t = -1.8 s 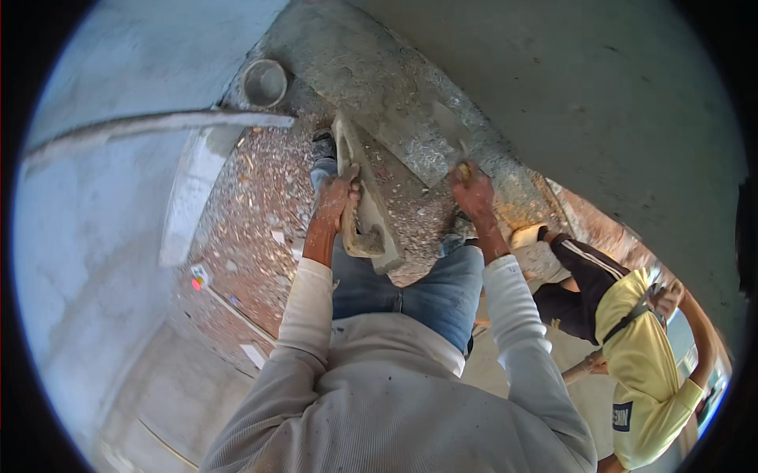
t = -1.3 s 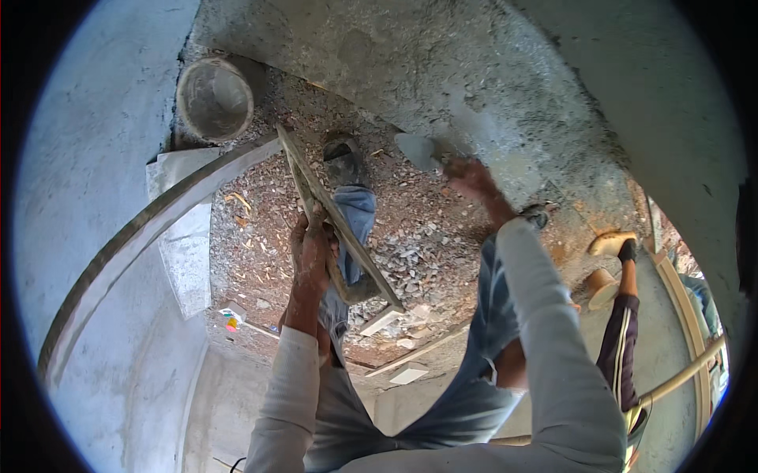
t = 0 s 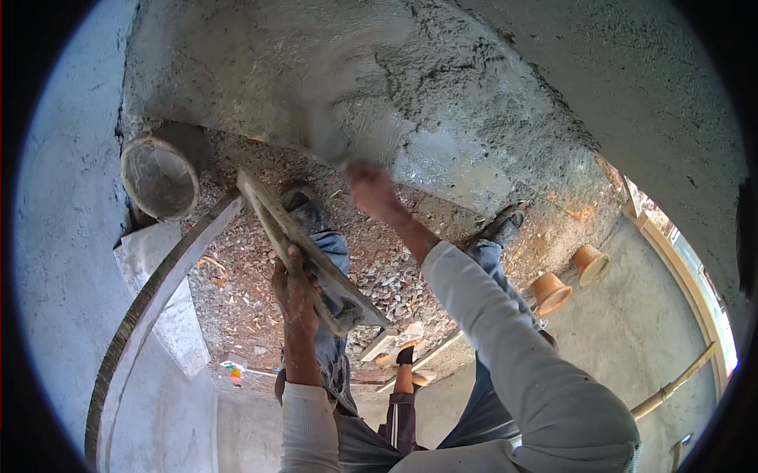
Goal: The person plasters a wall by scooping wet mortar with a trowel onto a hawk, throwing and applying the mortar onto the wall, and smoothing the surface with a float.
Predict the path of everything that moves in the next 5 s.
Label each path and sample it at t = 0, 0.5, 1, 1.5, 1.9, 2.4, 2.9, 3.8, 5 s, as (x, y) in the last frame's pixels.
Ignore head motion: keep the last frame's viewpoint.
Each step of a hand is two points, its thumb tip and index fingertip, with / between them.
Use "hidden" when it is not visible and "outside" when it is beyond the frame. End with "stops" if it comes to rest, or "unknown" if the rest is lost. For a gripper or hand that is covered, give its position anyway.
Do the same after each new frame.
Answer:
long rectangular plastering float: (308, 251) (320, 239) (374, 155) (358, 146) (327, 161) (406, 143) hidden hidden hidden
wooden-handled steel trowel: (334, 148) (431, 160) (447, 101) (456, 167) (446, 83) (497, 390) hidden hidden hidden
left hand: (294, 246)/(306, 257) (302, 245)/(310, 239) (353, 146)/(363, 146) (340, 139)/(360, 132) (301, 157)/(322, 145) (348, 156)/(394, 124) unknown
right hand: (377, 142)/(369, 146) (431, 176)/(424, 174) (465, 124)/(460, 135) (496, 188)/(485, 194) (469, 78)/(471, 74) (539, 409)/(491, 426) unknown

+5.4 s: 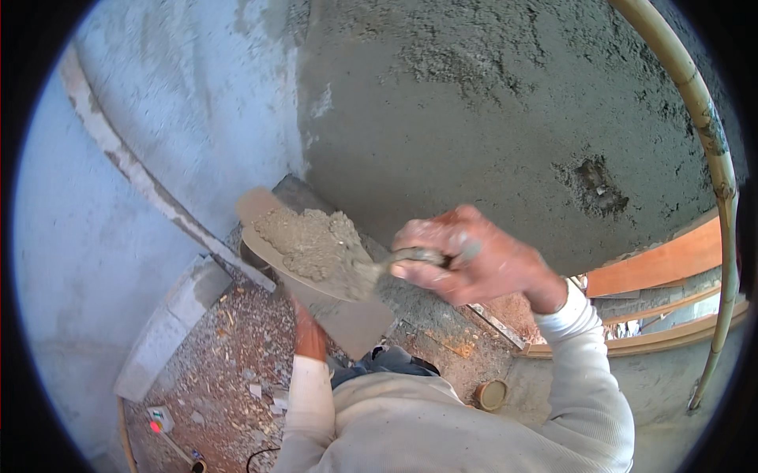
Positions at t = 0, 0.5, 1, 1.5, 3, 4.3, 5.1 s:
long rectangular plastering float: (314, 281) (315, 273) (377, 262) (331, 292) (334, 225) hidden (280, 300)
wooden-handled steel trowel: (359, 267) (532, 124) (389, 260) (595, 83) (384, 284) (414, 295) (416, 134)
left hand: (296, 272)/(316, 257) (296, 288)/(315, 274) (361, 250)/(384, 242) (311, 300)/(332, 289) (316, 228)/(338, 218) unknown
right hand: (406, 268)/(409, 256) (546, 151)/(545, 162) (439, 274)/(440, 256) (599, 100)/(590, 105) (432, 280)/(431, 275) (462, 294)/(463, 286) (409, 111)/(405, 121)

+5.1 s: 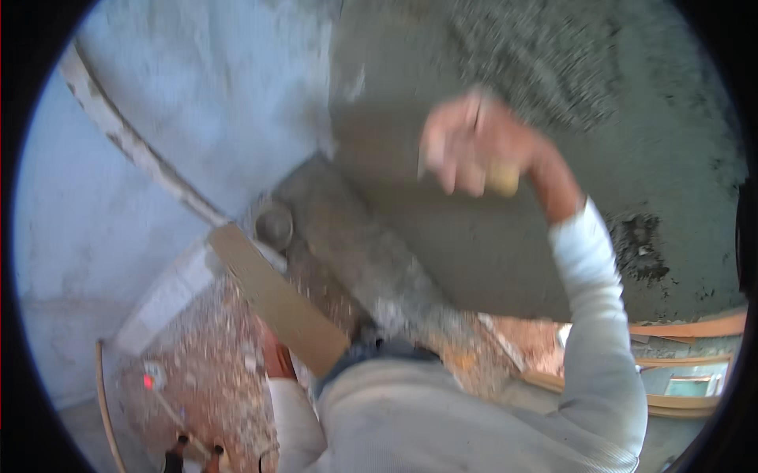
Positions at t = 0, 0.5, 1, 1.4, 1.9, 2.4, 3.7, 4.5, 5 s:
long rectangular plastering float: (278, 302) (292, 306) (305, 263) (340, 260) (327, 252) (323, 256) (377, 240) (285, 241) (325, 175)
wooden-handled steel trowel: (444, 163) (398, 267) (365, 261) (379, 244) (356, 248) (384, 253) (399, 279) (385, 31) (328, 238)
left hand: (254, 300)/(271, 289) (278, 293)/(287, 297) (304, 253)/(309, 260) (336, 249)/(339, 255) (319, 251)/(325, 254) (315, 256)/(321, 260) (363, 245)/(380, 242) (264, 232)/(286, 227) (307, 166)/(329, 168)
right hand: (440, 132)/(433, 142) (398, 278)/(402, 277) (372, 271)/(371, 274) (372, 257)/(371, 256) (360, 257)/(358, 262) (389, 259)/(389, 262) (428, 307)/(435, 298) (419, 46)/(415, 61) (363, 242)/(378, 243)

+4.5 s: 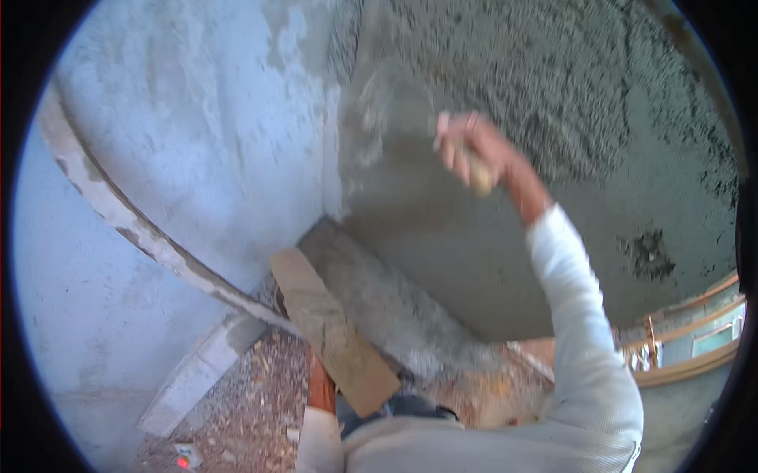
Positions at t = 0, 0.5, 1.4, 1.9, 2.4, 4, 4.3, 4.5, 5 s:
long rectangular plastering float: (334, 331) (365, 263) (327, 313) (372, 276) (370, 322) (307, 348) (348, 288) (379, 283) (339, 328)
wooden-handled steel trowel: (420, 116) (405, 333) (598, 49) (393, 290) (421, 283) (615, 166) (657, 236) (497, 310) hidden
left hand: (311, 327)/(330, 317) (346, 257)/(365, 253) (310, 314)/(331, 304) (352, 268)/(375, 258) (347, 314)/(364, 303) (297, 319)/(311, 307) (322, 311)/(332, 293) (365, 302)/(364, 280) (330, 336)/(325, 316)
right hand: (458, 132)/(453, 146) (444, 331)/(455, 327) (600, 87)/(594, 106) (438, 306)/(445, 299) (484, 272)/(479, 257) (639, 189)/(623, 201) (646, 272)/(642, 260) (506, 318)/(502, 329) (425, 307)/(423, 311)

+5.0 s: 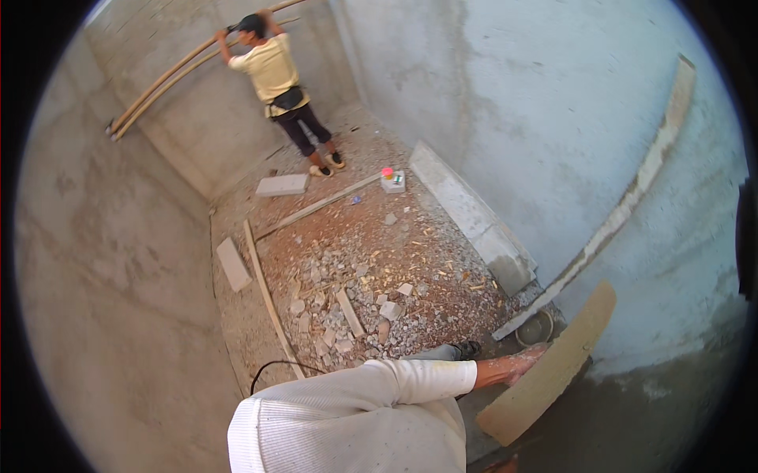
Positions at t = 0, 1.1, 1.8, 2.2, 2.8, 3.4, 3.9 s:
long rectangular plastering float: (553, 367) (598, 411) (586, 419) (585, 361) (649, 373) hidden hidden
wooden-handled steel trowel: hidden (553, 460) (622, 433) (664, 404) outside (355, 432) outside
left hand: (554, 357)/(562, 356) (596, 415)/(591, 427) (597, 408)/(589, 421) (595, 349)/(592, 361) (654, 369)/(644, 368) unknown
right hand: (508, 446)/(502, 444) outside (606, 455)/(597, 464) (687, 418)/(667, 431) outside (353, 424)/(348, 415) (410, 472)/(400, 464)

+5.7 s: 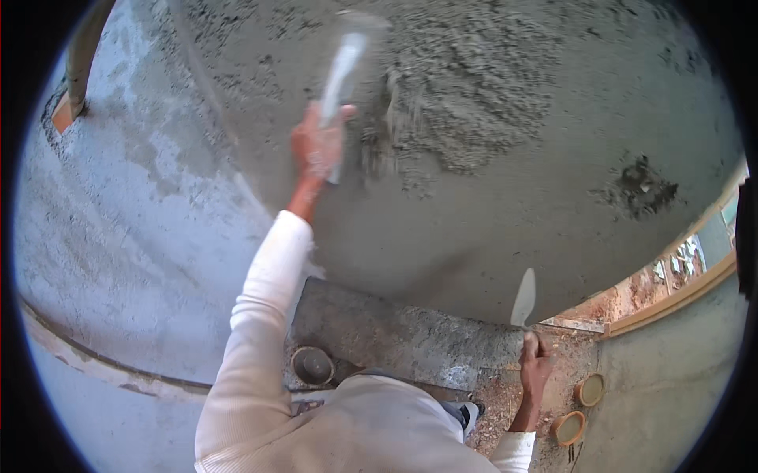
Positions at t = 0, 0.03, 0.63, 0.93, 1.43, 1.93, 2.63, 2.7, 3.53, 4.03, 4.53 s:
long rectangular plastering float: (343, 97) (321, 93) (318, 43) (354, 114) (404, 176) (416, 169) (363, 84) (365, 49) (478, 159) (483, 126) (420, 170)
wooden-handled steel trowel: (523, 307) (522, 310) (556, 344) (557, 321) (578, 312) (588, 306) (589, 355) (595, 362) (592, 340) (599, 304) (595, 344)
left hand: (349, 89)/(327, 94) (337, 100)/(317, 102) (330, 25)/(308, 42) (366, 123)/(347, 131) (419, 186)/(407, 198) (429, 179)/(416, 188) (372, 77)/(360, 97) (379, 31)/(359, 52) (474, 178)/(457, 172) (496, 146)/(481, 146) (431, 172)/(412, 183)
right hand: (532, 342)/(528, 346) (528, 340)/(526, 342) (556, 368)/(549, 370) (562, 347)/(554, 352) (582, 343)/(573, 350) (591, 337)/(581, 344) (589, 376)/(579, 381) (590, 382)/(581, 386) (591, 363)/(579, 362) (601, 330)/(588, 336) (595, 365)/(583, 372)

